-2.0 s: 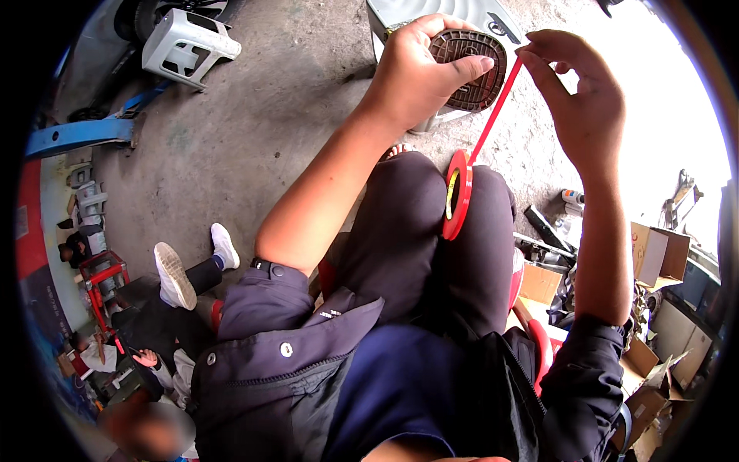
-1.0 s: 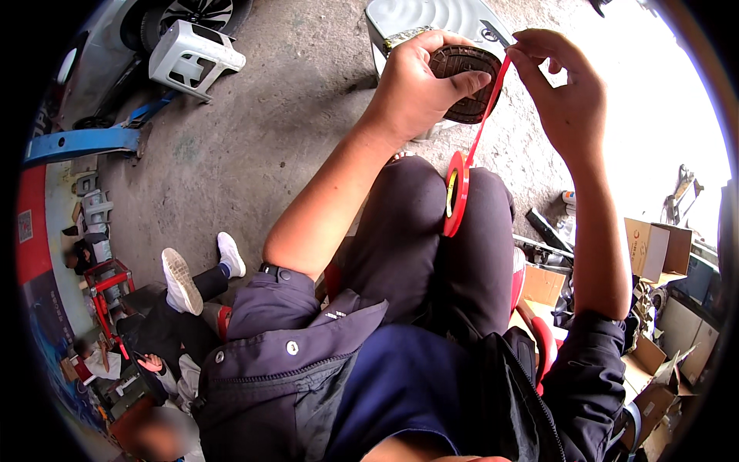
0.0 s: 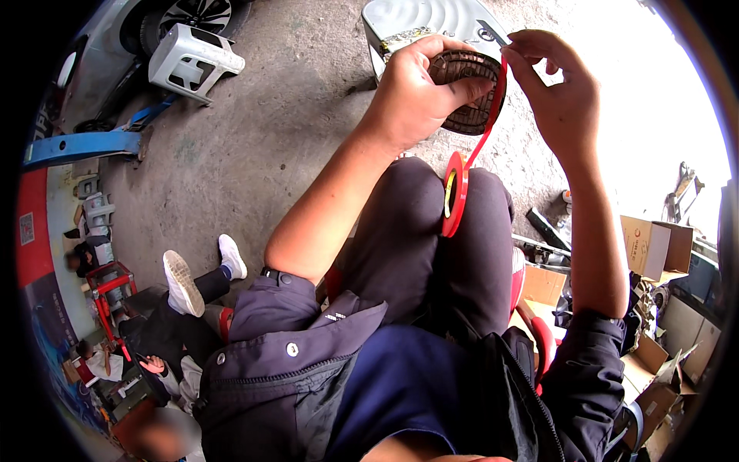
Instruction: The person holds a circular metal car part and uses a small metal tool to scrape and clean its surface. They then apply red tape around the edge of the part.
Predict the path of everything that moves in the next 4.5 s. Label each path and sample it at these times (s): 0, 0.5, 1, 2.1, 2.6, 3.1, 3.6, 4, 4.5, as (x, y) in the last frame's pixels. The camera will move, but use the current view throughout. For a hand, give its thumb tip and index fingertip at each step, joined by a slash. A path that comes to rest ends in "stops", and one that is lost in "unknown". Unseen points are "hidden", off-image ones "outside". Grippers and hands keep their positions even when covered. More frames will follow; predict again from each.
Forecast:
round dark ribbed car part: (465, 91) (459, 95) (446, 99) (423, 80) (407, 75) (404, 82) (406, 86) (430, 72) (458, 87)
flat metal utility blade: (491, 31) (491, 31) (491, 31) (491, 31) (491, 31) (501, 36) (492, 62) (457, 156) (456, 154)
left hand: (491, 87)/(483, 60) (469, 83)/(466, 59) (461, 82)/(459, 61) (433, 61)/(431, 49) (417, 73)/(413, 61) (408, 76)/(405, 58) (411, 77)/(400, 57) (442, 76)/(440, 44) (469, 88)/(472, 47)
right hand: (509, 55)/(515, 34) (485, 111)/(483, 129) (477, 83)/(471, 101) (466, 108)/(457, 108) (500, 80)/(478, 78) (505, 43)/(517, 45) (547, 57)/(541, 54) (526, 159)/(514, 148) (505, 137)/(543, 135)

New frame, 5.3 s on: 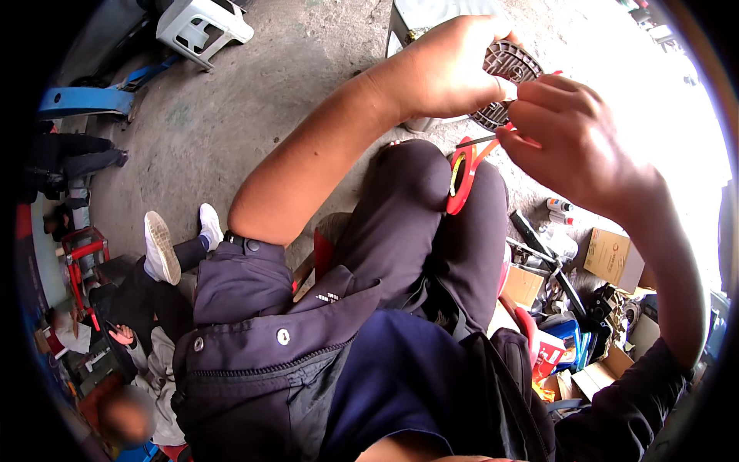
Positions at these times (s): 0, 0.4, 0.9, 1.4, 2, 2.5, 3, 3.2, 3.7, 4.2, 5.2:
round dark ribbed car part: (503, 87) (486, 84) (462, 70) (460, 73) (458, 71) (457, 62) (480, 128) (490, 140) (480, 178) (469, 162) (454, 170)
flat metal utility blade: (482, 140) (483, 136) (516, 119) (487, 97) (472, 115) (565, 72) (538, 125) (531, 154) (536, 145) (537, 167) (530, 95)
left hand: (507, 88)/(516, 60) (499, 90)/(505, 64) (476, 67)/(481, 42) (462, 63)/(478, 44) (466, 55)/(480, 43) (466, 51)/(469, 28) (499, 127)/(492, 78) (510, 141)/(505, 88) (497, 181)/(508, 132) (485, 168)/(488, 119) (466, 176)/(480, 136)
right hand: (523, 137)/(537, 136) (536, 141)/(527, 128) (531, 140)/(538, 132) (495, 127)/(501, 119) (491, 140)/(494, 133) (558, 105)/(558, 102) (548, 130)/(557, 129) (553, 140)/(563, 143) (548, 137)/(543, 126) (537, 174)/(547, 172) (527, 123)/(529, 119)

